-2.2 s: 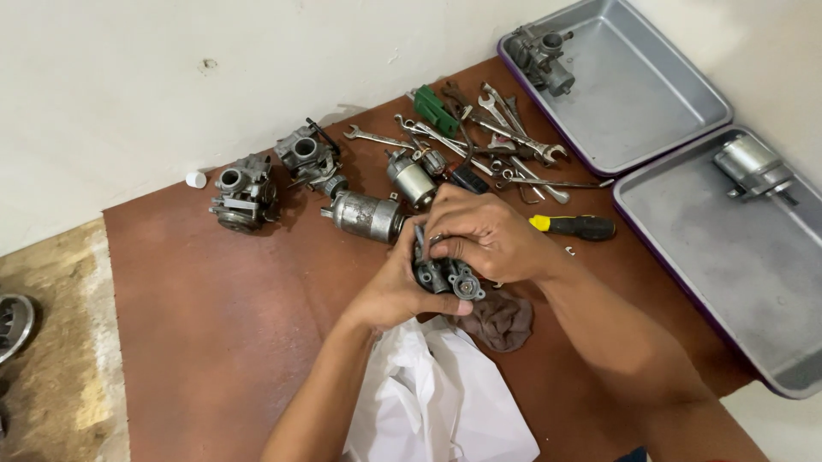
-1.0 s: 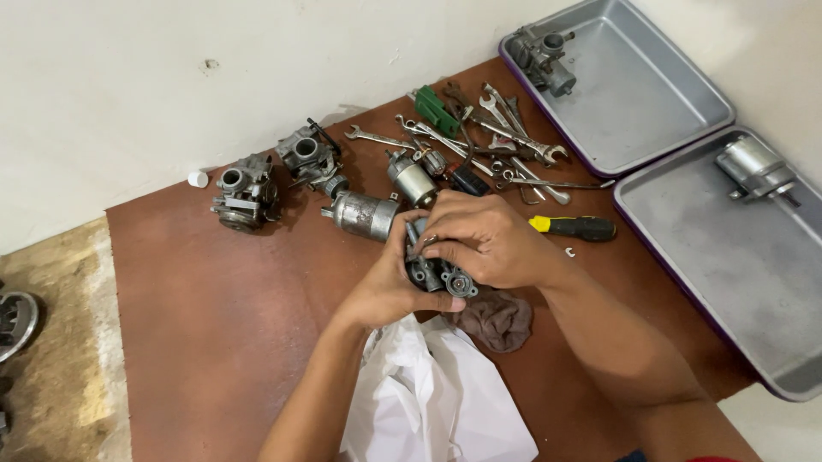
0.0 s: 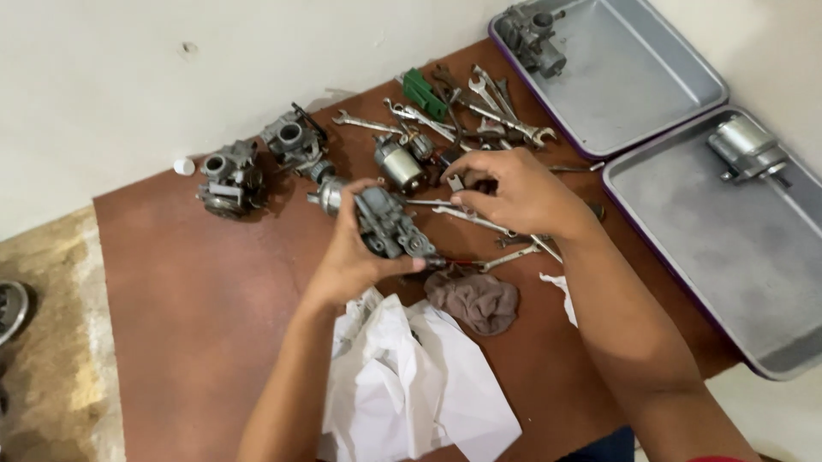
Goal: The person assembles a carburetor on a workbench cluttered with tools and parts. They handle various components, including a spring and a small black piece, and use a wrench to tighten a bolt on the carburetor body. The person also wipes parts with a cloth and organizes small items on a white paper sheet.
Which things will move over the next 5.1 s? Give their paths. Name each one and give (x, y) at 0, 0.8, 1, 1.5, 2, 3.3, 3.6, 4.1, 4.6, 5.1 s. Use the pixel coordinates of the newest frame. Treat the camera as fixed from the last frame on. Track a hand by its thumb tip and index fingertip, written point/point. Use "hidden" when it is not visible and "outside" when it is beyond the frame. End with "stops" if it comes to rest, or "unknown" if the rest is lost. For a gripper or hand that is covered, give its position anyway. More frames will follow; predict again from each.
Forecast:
grey carburetor body: (389, 225) (361, 205) (362, 198) (368, 202) (377, 200) (410, 168) (391, 181) (389, 186) (369, 181) (341, 174)
small flat metal wrench: (455, 184) hidden hidden hidden hidden (464, 232) stops
left hand: (422, 270)/(379, 187) (417, 247)/(350, 165) (418, 234)/(346, 161) (315, 163)/(344, 156) (320, 155)/(358, 155) (385, 186)/(372, 150) (388, 190)/(370, 169) (350, 167)/(353, 173) (315, 161)/(338, 176) (277, 154)/(308, 165)
right hand: (459, 202)/(454, 176) (429, 245)/(413, 215) (406, 254)/(398, 198) (404, 223)/(398, 191) (425, 220)/(405, 194) (464, 169)/(439, 150) (439, 180)/(423, 156) (431, 191)/(407, 161) (418, 188)/(397, 162) (395, 265)/(394, 245)

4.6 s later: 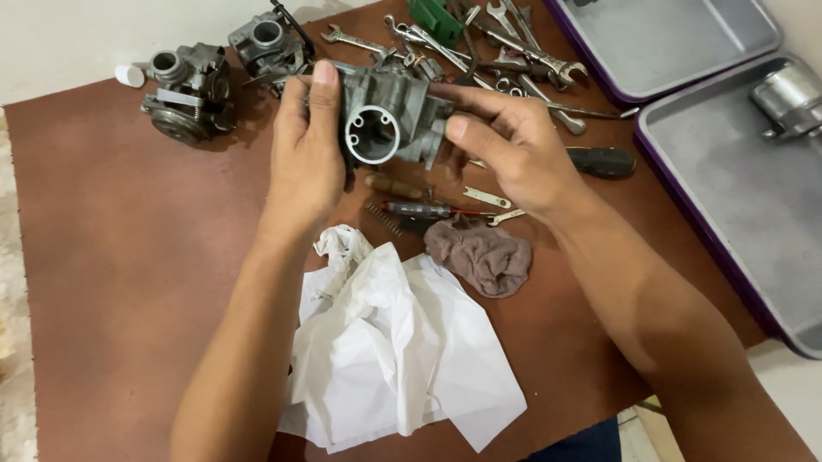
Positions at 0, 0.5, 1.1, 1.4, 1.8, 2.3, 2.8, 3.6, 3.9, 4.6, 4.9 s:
grey carburetor body: (388, 117) (350, 102) (348, 99) (345, 95) (346, 99) (342, 97) (344, 99) (324, 133) (331, 149) (333, 193) (340, 195)
metal coil spring: (383, 218) (387, 216) (405, 185) (443, 154) (462, 160) (463, 156) (488, 155) (432, 191) (409, 207) (380, 220) (380, 225)
left hand: (321, 74)/(346, 108) (269, 55)/(308, 85) (269, 52)/(310, 87) (263, 52)/(322, 72) (265, 57)/(320, 75) (255, 54)/(320, 73) (259, 52)/(312, 83) (244, 87)/(279, 126) (270, 113)/(278, 133) (299, 151)/(283, 176) (313, 155)/(287, 176)
right hand: (451, 132)/(425, 97) (398, 232)/(398, 209) (432, 204)/(388, 161) (463, 168)/(423, 111) (472, 182)/(460, 120) (461, 174)/(480, 115) (490, 145)/(465, 132) (400, 202)/(397, 138) (368, 206)/(379, 170) (370, 220)/(378, 208) (375, 224)/(389, 224)

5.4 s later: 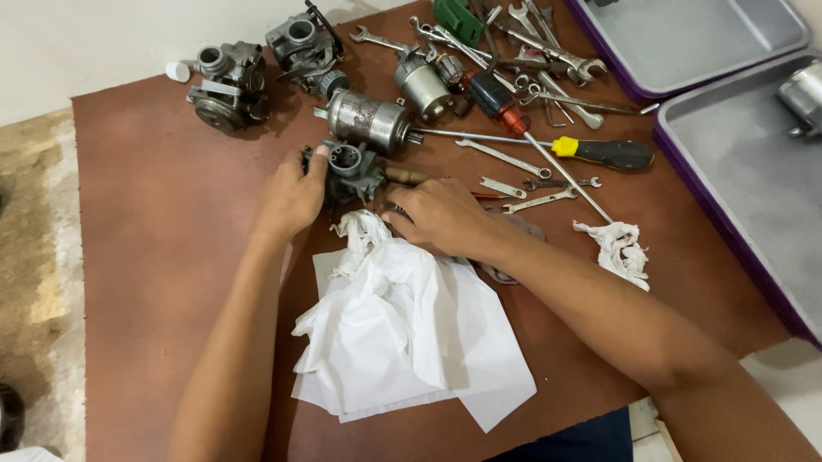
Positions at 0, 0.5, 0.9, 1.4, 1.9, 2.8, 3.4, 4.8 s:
grey carburetor body: (347, 172) (327, 168) stops
metal coil spring: (399, 212) (403, 212) (415, 199) (420, 205) (403, 242) (407, 254) (404, 282) (418, 234)
large crumpled white tissue: (380, 308) (380, 308) (380, 308) (380, 308) (376, 309) (367, 312) (356, 324) (376, 317)
left hand: (322, 152)/(307, 166) (283, 112)/(293, 155) (291, 116)/(292, 168) (265, 118)/(271, 153) (259, 108)/(259, 140) (265, 109)/(262, 136) (274, 111)/(266, 133) (310, 117)/(276, 109)
right hand: (390, 213)/(406, 212) (393, 221)/(397, 209) (403, 206)/(408, 200) (413, 213)/(414, 217) (372, 258)/(356, 248) (376, 285)/(349, 246) (382, 316)/(355, 284) (424, 248)/(405, 230)

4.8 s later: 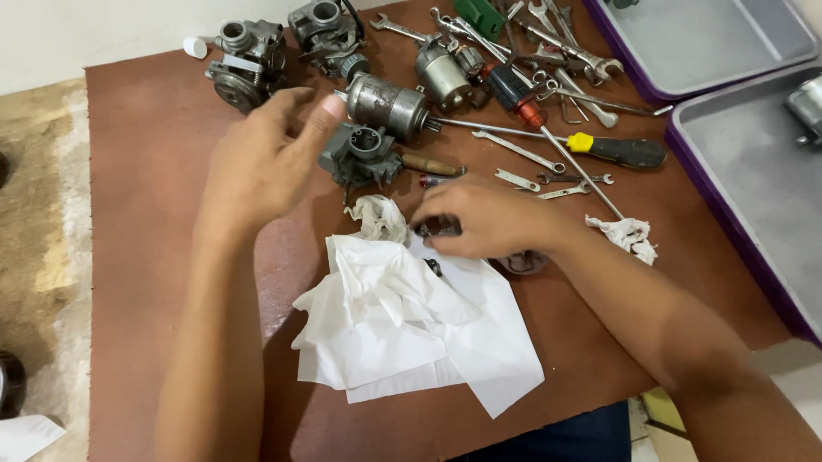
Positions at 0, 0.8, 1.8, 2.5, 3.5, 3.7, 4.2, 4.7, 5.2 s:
metal coil spring: (434, 228) (455, 202) stops
small black ring piece with brass center: hidden (430, 168) (412, 164) (420, 164) (442, 157) (443, 160) (444, 160) (437, 148) (442, 157)
brown rag: (520, 261) (520, 261) (517, 237) (523, 225) (534, 239) stops
left hand: (339, 106)/(301, 99) (427, 201)/(434, 160) (409, 174)/(421, 161) (413, 175)/(430, 171) (435, 181)/(442, 152) (435, 181)/(442, 147) (440, 178)/(438, 140) (441, 165)/(424, 122) (439, 167)/(428, 121)
right hand: (437, 244)/(418, 226) (437, 176)/(435, 160) (498, 222)/(496, 202) (492, 215)/(492, 187) (451, 158)/(446, 146) (456, 153)/(456, 169) (457, 155)/(456, 175) (449, 165)/(445, 149) (473, 145)/(458, 149)

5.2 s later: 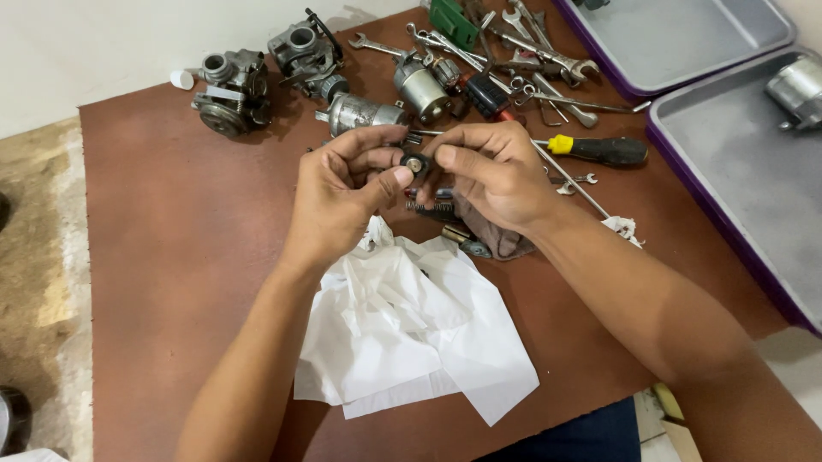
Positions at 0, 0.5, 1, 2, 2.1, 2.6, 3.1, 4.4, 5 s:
small black ring piece with brass center: (415, 164) (419, 169) (417, 170) (424, 184) (424, 185) (419, 176) (427, 167) (423, 158) (418, 164)
left hand: (412, 174)/(399, 131) (419, 178)/(408, 137) (424, 184)/(409, 141) (422, 201)/(410, 151) (423, 199)/(413, 149) (417, 191)/(408, 141) (418, 221)/(380, 90) (337, 136)/(323, 97) (337, 156)/(317, 140)
right hand: (443, 151)/(429, 155) (446, 154)/(431, 157) (429, 172)/(427, 169) (431, 181)/(424, 173) (431, 181)/(423, 173) (430, 180)/(423, 172) (439, 170)/(438, 167) (433, 155)/(427, 149) (428, 164)/(421, 159)

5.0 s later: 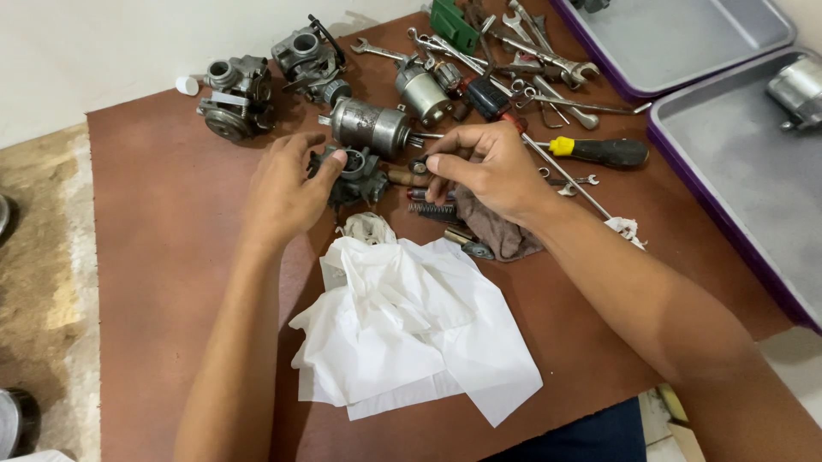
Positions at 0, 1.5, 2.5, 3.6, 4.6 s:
small black ring piece with brass center: (420, 166) (484, 217) (457, 323) (457, 323) hidden
brown rag: (500, 232) (500, 232) hidden (556, 157) (532, 167)
large crumpled white tissue: (378, 318) (375, 331) (358, 354) (366, 356) (382, 341)
left hand: (341, 158)/(322, 144) (369, 301)/(384, 286) (353, 316)/(374, 318) (362, 324)/(377, 309) (402, 301)/(410, 218)
right hand: (431, 166)/(424, 161) (483, 234)/(485, 235) (462, 260)/(465, 254) (585, 161)/(575, 141) (499, 222)/(499, 219)

